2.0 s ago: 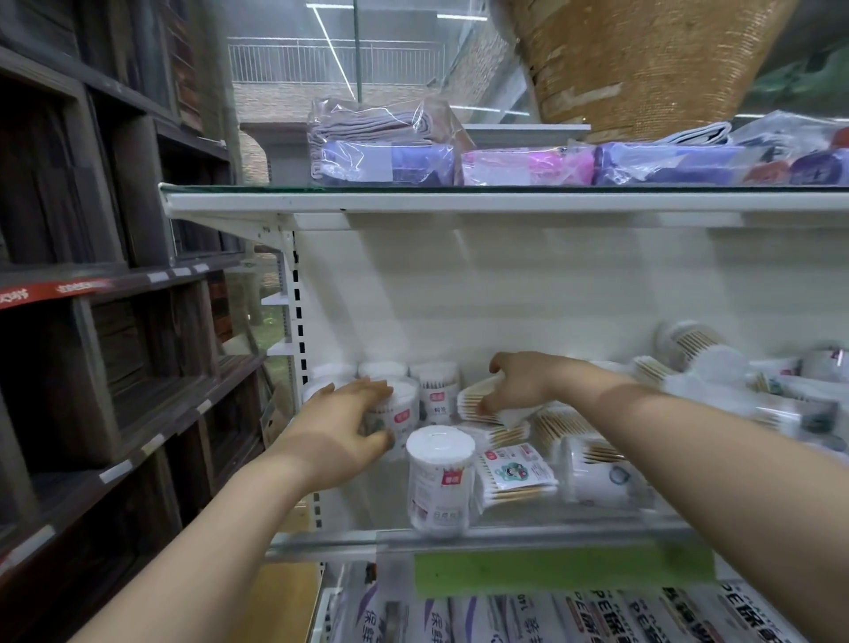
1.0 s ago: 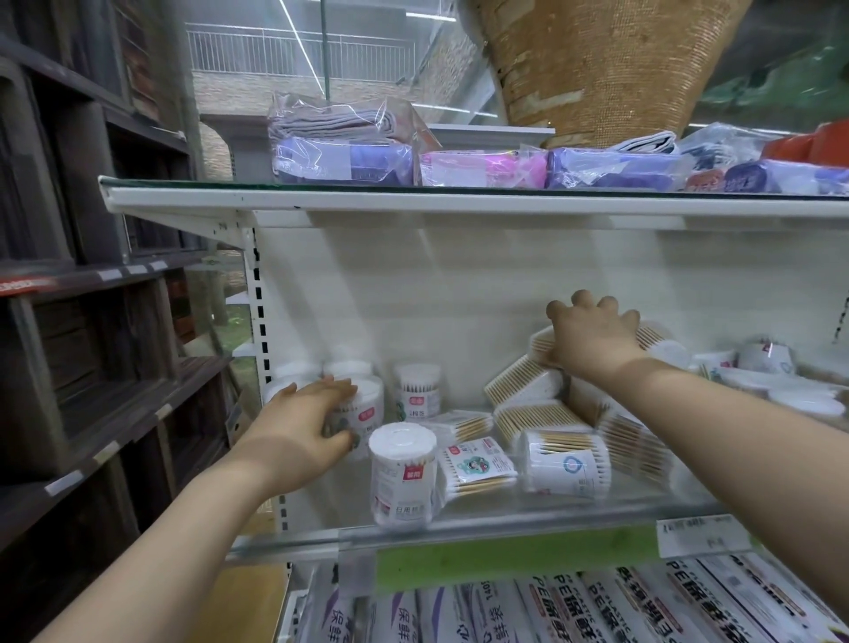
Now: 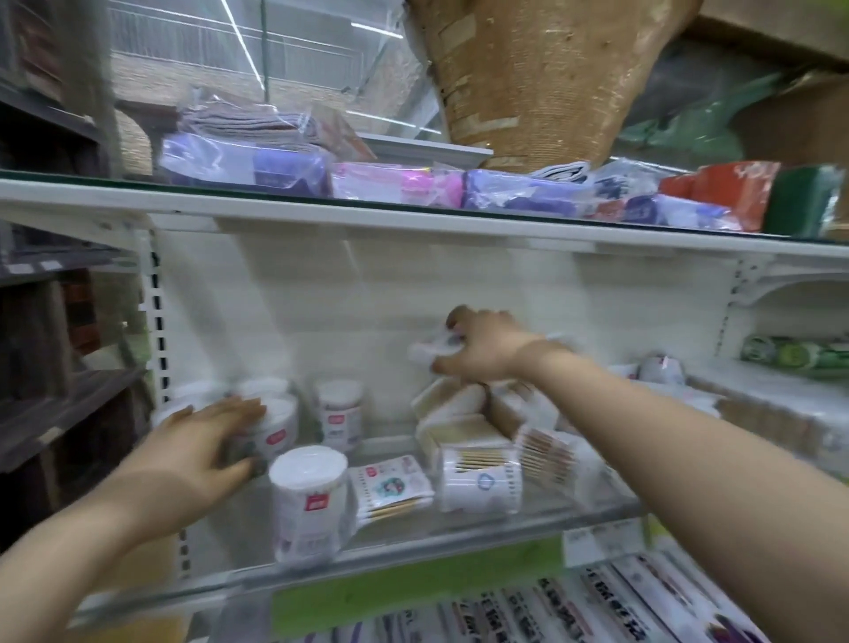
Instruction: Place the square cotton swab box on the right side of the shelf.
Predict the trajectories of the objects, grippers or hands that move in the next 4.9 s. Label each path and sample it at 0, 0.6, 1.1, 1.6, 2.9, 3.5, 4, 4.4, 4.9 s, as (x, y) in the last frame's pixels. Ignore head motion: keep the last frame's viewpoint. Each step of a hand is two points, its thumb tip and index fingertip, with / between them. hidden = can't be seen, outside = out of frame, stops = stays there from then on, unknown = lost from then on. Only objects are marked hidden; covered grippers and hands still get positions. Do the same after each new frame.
flat bag of cotton swabs: (438, 350) (530, 329) (614, 409) stops
round swab tub with blue logo: (480, 480) (480, 480) (480, 480) hidden (476, 480) (489, 462) (480, 483) stops
round swab tub with green picture: (558, 461) (558, 461) (558, 461) (558, 461) (558, 461) (558, 461) (558, 461) (538, 419) (468, 376)
round swab tub with pink label: (340, 412) (340, 412) (340, 412) (314, 410) (309, 400) stops
left hand: (258, 460)/(265, 402) (245, 475)/(255, 411) (245, 455)/(257, 393) (245, 446)/(264, 387) (332, 448)/(335, 425) (331, 454)/(343, 456) (327, 452)/(342, 450) (327, 449)/(340, 445) (359, 429)/(351, 365)
right hand: (426, 362)/(449, 328) (512, 328)/(541, 310) (344, 383)/(336, 349) (299, 402)/(317, 375) (474, 511)/(424, 442) (497, 443)/(475, 401) (517, 437)/(523, 401) (540, 456)/(552, 417) (488, 348)/(445, 378)

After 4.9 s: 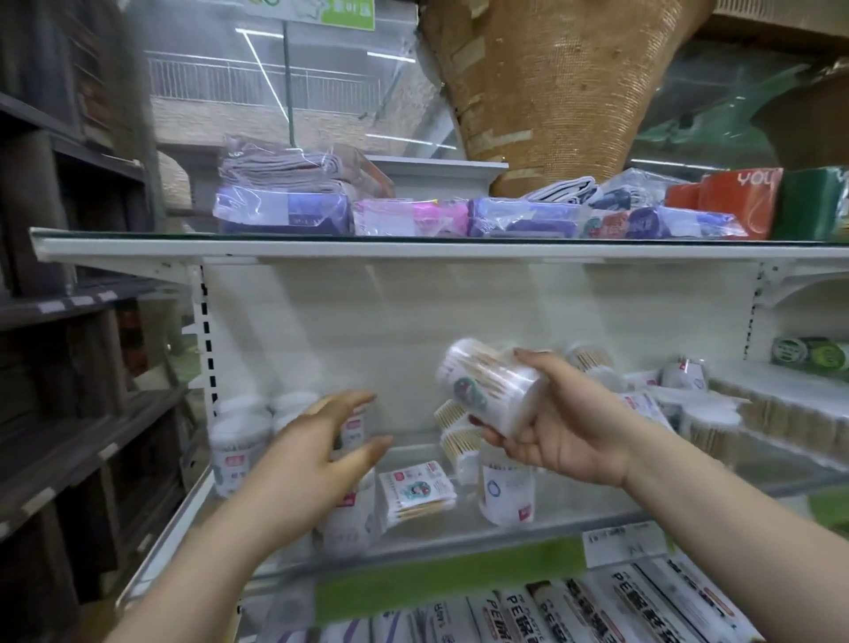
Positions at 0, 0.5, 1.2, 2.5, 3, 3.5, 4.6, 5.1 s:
round swab tub with blue logo: (349, 510) (349, 510) (349, 510) (349, 510) (349, 510) (349, 510) (375, 447) (396, 443)
round swab tub with green picture: (491, 386) (396, 398) (364, 389) (355, 427) (352, 428) (351, 428) hidden hidden
left hand: (393, 435)/(384, 378) (407, 433)/(391, 359) (337, 390)/(359, 372) (276, 422)/(318, 411) (232, 392)/(283, 374) (245, 411)/(269, 378) (363, 484)/(330, 412) (374, 439)/(377, 413)
right hand: (506, 359)/(468, 388) (417, 325)/(397, 379) (397, 362)/(380, 366) (362, 445)/(366, 402) (356, 442)/(368, 404) (359, 420)/(381, 382) (366, 457)/(394, 424) (431, 437)/(363, 481)

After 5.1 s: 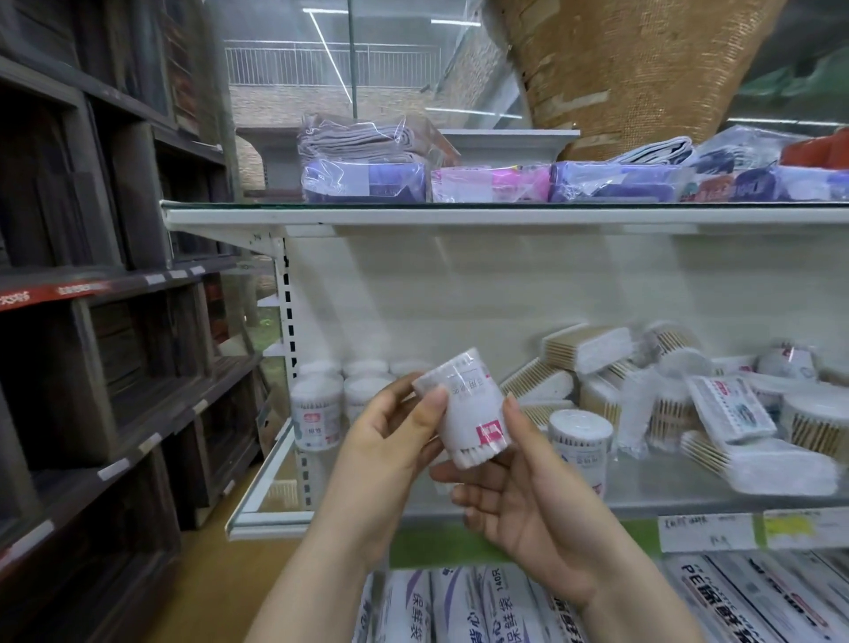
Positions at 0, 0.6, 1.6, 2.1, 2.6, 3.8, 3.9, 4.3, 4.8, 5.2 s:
round swab tub with blue logo: (464, 408) (488, 426) (477, 418) (476, 417) (463, 408) (468, 387) (464, 387) (466, 386) stops
round swab tub with blue logo: (581, 451) (581, 451) (581, 451) (581, 451) (581, 451) (581, 451) (581, 451) (581, 451) (582, 455) (558, 423)
left hand: (449, 401)/(447, 378) (544, 506)/(453, 370) (451, 462)/(448, 404) (468, 464)/(471, 429) (465, 487)/(477, 433) (374, 444)/(383, 424) (376, 445)/(384, 427) (392, 450)/(401, 436) (469, 461)/(480, 450) (491, 462)/(497, 448)
right hand: (504, 403)/(435, 441) (533, 424)/(443, 445) (472, 463)/(528, 367) (517, 398)/(495, 366) (514, 391)/(492, 347) (459, 386)/(476, 369) (456, 387)/(472, 372) (470, 369)/(481, 349) (608, 469)/(546, 407) (553, 416)/(534, 372)

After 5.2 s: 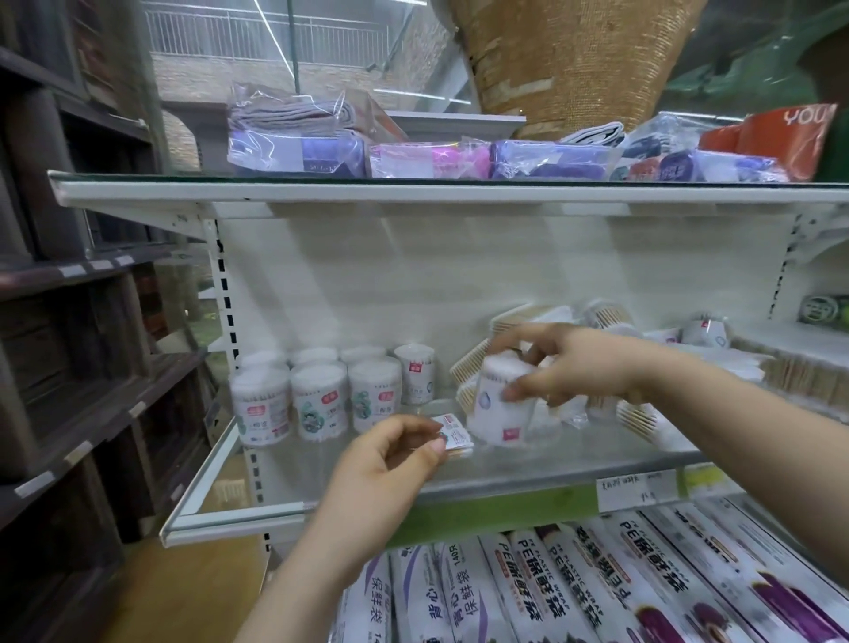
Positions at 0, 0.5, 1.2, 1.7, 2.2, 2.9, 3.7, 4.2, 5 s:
round swab tub with blue logo: (503, 400) (450, 358) (418, 381) (418, 349) (432, 368) (425, 391) stops
flat swab bag with cartoon label: (451, 436) (451, 436) (451, 436) (451, 436) (451, 436) (451, 436) (451, 436) (454, 437) (486, 434)
left hand: (442, 443)/(447, 429) (440, 393)/(417, 371) (399, 353)/(409, 346) (426, 346)/(401, 301) (390, 360)/(397, 328) (347, 406)/(373, 378) (389, 418)/(400, 398) (459, 443)/(477, 424) (510, 427)/(497, 407)
right hand: (501, 394)/(483, 353) (460, 318)/(444, 324) (422, 417)/(404, 428) (419, 352)/(411, 343) (418, 360)/(434, 328) (422, 380)/(424, 357) (442, 353)/(451, 340) (468, 461)/(460, 451) (715, 362)/(733, 334)

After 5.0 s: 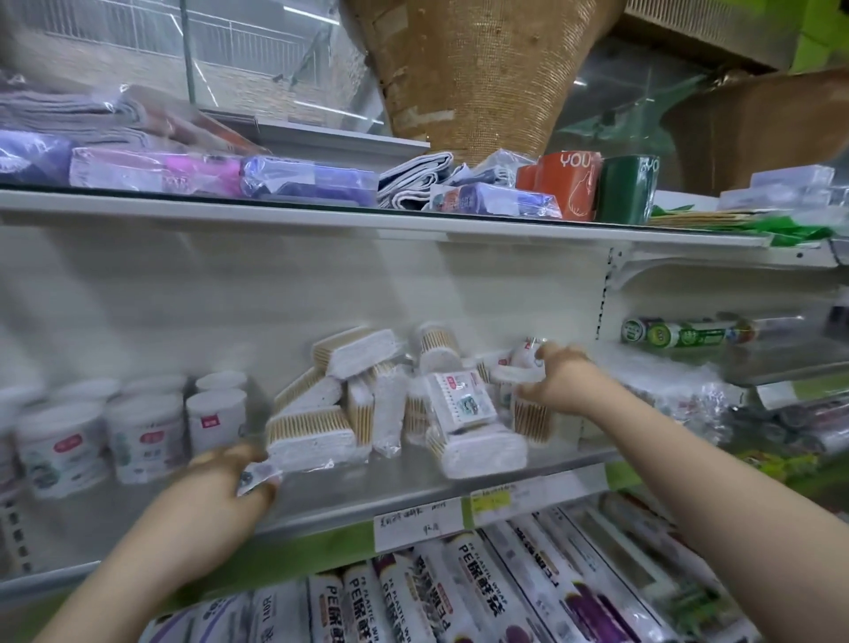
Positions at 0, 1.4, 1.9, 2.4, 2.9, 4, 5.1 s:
round swab tub with blue logo: (531, 355) (127, 414) (43, 444) (31, 444) (73, 344) (196, 350) (264, 346)
flat swab bag with cartoon label: (259, 475) (236, 489) stops
rectangular pack of wooden swabs: (306, 394) (306, 394) (306, 394) (306, 394) (306, 394) (301, 406) (323, 404)
left hand: (281, 465)/(280, 442) (172, 451)/(140, 393) (137, 501)/(90, 421) (143, 503)/(85, 425) (148, 335)/(152, 283) (246, 345)/(234, 309) (295, 352)/(280, 321)
right hand: (513, 384)/(537, 356) (141, 416)/(163, 368) (93, 412)/(114, 392) (122, 394)/(120, 390) (137, 301)/(162, 289) (285, 429)/(277, 408) (295, 366)/(303, 329)

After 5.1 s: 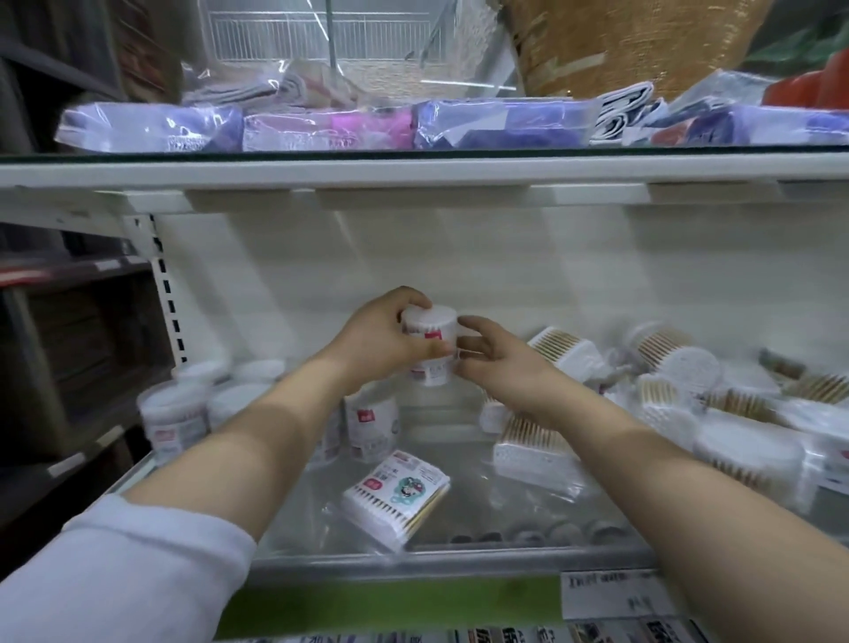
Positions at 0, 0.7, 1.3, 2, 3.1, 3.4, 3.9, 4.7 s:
flat bag of cotton swabs: (667, 411) (667, 411) (667, 411) (667, 411) (656, 448) (656, 461) (666, 441) (439, 321)
round swab tub with blue logo: (431, 345) (419, 381) (414, 391) (391, 396) stops
left hand: (452, 347)/(434, 309) (440, 372)/(427, 355) (430, 385)/(420, 359) (376, 351)/(384, 340) (406, 399)/(419, 379) (448, 417)/(455, 401) (459, 414)/(466, 401) (415, 346)/(412, 333)
right hand: (449, 362)/(455, 318) (437, 379)/(433, 353) (433, 386)/(433, 365) (458, 362)/(446, 337) (603, 377)/(646, 374) (605, 402)/(654, 390) (633, 374)/(657, 373) (504, 342)/(491, 321)

